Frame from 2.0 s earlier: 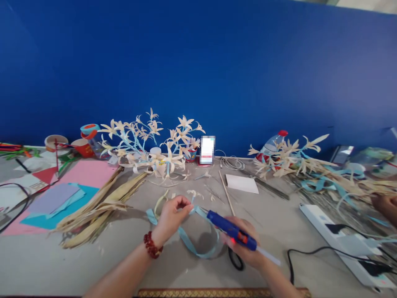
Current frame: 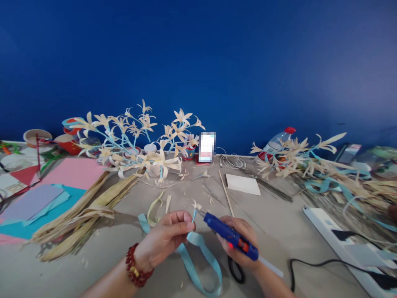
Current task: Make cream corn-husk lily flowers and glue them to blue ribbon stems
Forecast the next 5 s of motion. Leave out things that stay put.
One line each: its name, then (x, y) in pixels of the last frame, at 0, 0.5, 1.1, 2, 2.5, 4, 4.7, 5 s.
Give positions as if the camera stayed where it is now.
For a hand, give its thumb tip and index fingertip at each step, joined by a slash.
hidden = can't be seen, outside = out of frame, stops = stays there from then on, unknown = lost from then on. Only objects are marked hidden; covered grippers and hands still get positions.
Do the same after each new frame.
blue hot glue gun: (230, 235) (230, 237) (228, 236) (220, 237) (218, 238) (213, 237) (224, 245) (229, 247)
left hand: (195, 224)/(191, 227) (195, 223)/(191, 225) (195, 224)/(191, 227) (190, 217)/(188, 222) (186, 217)/(187, 220) (181, 214)/(184, 218) (192, 216)/(189, 219) (195, 224)/(195, 226)
right hand: (224, 234)/(222, 228) (222, 235)/(222, 231) (220, 235)/(219, 229) (219, 237)/(216, 228) (217, 238)/(215, 229) (215, 235)/(214, 230) (220, 243)/(218, 234) (220, 245)/(218, 235)

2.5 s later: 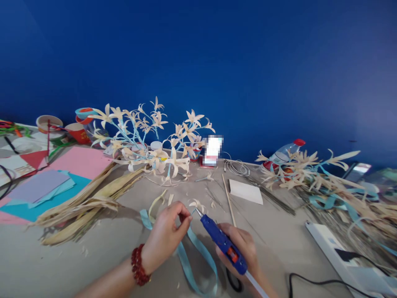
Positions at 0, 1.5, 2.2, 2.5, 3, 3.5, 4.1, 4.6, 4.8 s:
light blue ribbon: (197, 258) (196, 256) (198, 255) (202, 259) (206, 260) (206, 259) (203, 257) (201, 256) (199, 255)
blue hot glue gun: (223, 243) (217, 241) (228, 250) (231, 252) (234, 252) (234, 249) (229, 244) stops
left hand: (189, 217)/(190, 221) (184, 214)/(187, 219) (196, 218)/(192, 220) (199, 226)/(199, 228) (201, 231)/(201, 235) (198, 226)/(195, 233) (199, 224)/(195, 225) (199, 221)/(194, 224) (197, 217)/(192, 218)
right hand: (219, 243)/(217, 233) (216, 239)/(216, 234) (222, 248)/(221, 239) (222, 250)/(221, 240) (224, 248)/(224, 240) (226, 249)/(224, 240) (223, 247)/(221, 238) stops

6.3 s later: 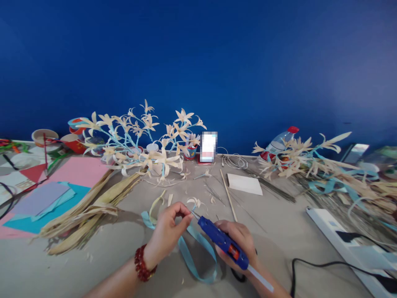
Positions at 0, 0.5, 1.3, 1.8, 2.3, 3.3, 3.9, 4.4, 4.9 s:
cream corn-husk lily flower: (195, 203) (195, 202) (192, 198) (196, 205) (196, 204) (191, 206) (194, 205) (193, 207) (172, 215)
light blue ribbon: (197, 252) (197, 252) (196, 250) (199, 251) (200, 257) (201, 255) (204, 252) (206, 250) (193, 249)
blue hot glue gun: (223, 241) (221, 235) (235, 238) (281, 200) (262, 200) stops
left hand: (191, 214)/(189, 218) (188, 214)/(187, 218) (192, 212)/(188, 215) (195, 219)/(191, 221) (195, 221)/(191, 220) (193, 217)/(191, 218) (197, 218)/(194, 219) (197, 219)/(193, 219) (184, 215)/(185, 216)
right hand: (219, 244)/(217, 234) (218, 237)/(217, 228) (226, 237)/(225, 229) (277, 203)/(280, 197) (268, 209)/(263, 196) (194, 237)/(197, 224) (198, 223)/(201, 224) (201, 223)/(202, 225) outside

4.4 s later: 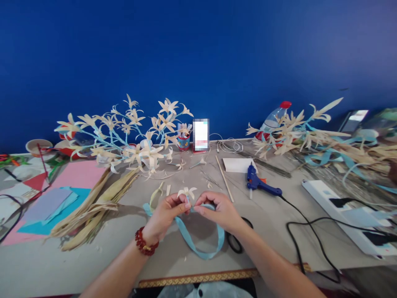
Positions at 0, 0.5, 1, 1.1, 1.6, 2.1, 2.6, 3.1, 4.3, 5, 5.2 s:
cream corn-husk lily flower: (187, 194) (165, 203) (162, 201) (162, 198) (166, 194) (168, 192) (170, 199) (173, 208) (171, 209) (171, 205) (174, 207)
light blue ribbon: (201, 230) (186, 231) (178, 233) (178, 231) (172, 232) (171, 234) (168, 240) (173, 245) (176, 242) stops
black-handled scissors: (234, 234) (234, 234) (234, 225) (233, 223) (240, 228) (213, 244) (212, 247) (208, 248) (204, 246) stops
left hand: (191, 204)/(188, 205) (177, 202)/(179, 203) (178, 202)/(179, 204) (179, 201)/(179, 202) (179, 200)/(181, 201) (179, 201)/(180, 205) (181, 210)/(182, 214) (187, 218)/(188, 222) (185, 219)/(183, 224) stops
right hand: (195, 208)/(197, 209) (194, 271)/(195, 273) (237, 236)/(238, 225) (239, 239)/(242, 222) (244, 236)/(245, 234) (223, 269)/(223, 257) (229, 266)/(223, 261) (227, 265)/(215, 266) (224, 256)/(211, 265) (218, 262)/(216, 265) (219, 265)/(212, 266)

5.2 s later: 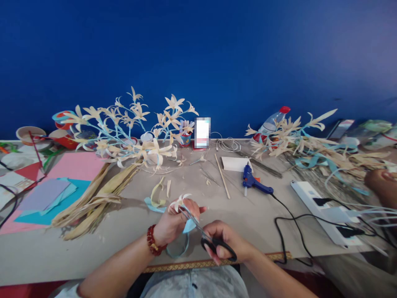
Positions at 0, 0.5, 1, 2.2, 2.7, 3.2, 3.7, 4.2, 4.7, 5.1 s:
cream corn-husk lily flower: (180, 203) (178, 202) (177, 201) (176, 198) (178, 198) (178, 197) (179, 197) (172, 186) (176, 191) (174, 193)
black-handled scissors: (206, 237) (205, 234) (204, 232) (202, 229) (202, 228) (202, 228) (202, 228) (211, 204) (216, 215) (210, 221)
left hand: (193, 212)/(189, 220) (191, 212)/(189, 219) (191, 210)/(187, 218) (189, 208)/(188, 213) (191, 208)/(190, 214) (192, 207)/(190, 213) (192, 208)/(190, 213) (184, 190)/(181, 194) (188, 201)/(185, 200) (186, 201)/(184, 200)
right hand: (221, 254)/(212, 254) (221, 245)/(209, 253) (222, 244)/(211, 252) (214, 241)/(208, 248) (217, 241)/(205, 247) (215, 240)/(204, 246) (212, 243)/(205, 247) (208, 213)/(216, 210) (219, 227)/(219, 211) (260, 191)/(255, 177)

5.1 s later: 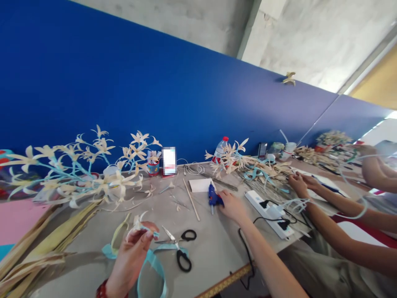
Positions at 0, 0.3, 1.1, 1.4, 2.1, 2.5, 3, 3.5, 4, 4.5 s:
cream corn-husk lily flower: (138, 224) (138, 224) (128, 223) (128, 225) (132, 226) (132, 226) (132, 226) (130, 225) stops
blue hot glue gun: (215, 197) (214, 197) (187, 224) (184, 229) stops
left hand: (152, 231)/(150, 230) (151, 230)/(149, 229) (143, 222)/(143, 224) (145, 222)/(145, 225) (147, 222)/(147, 226) (147, 222)/(147, 225) (147, 223)/(147, 226) (146, 223)/(146, 225) stops
right hand: (223, 205)/(217, 194) (222, 204)/(216, 194) (183, 234)/(179, 225) (183, 242)/(181, 234) (183, 240)/(183, 237) stops

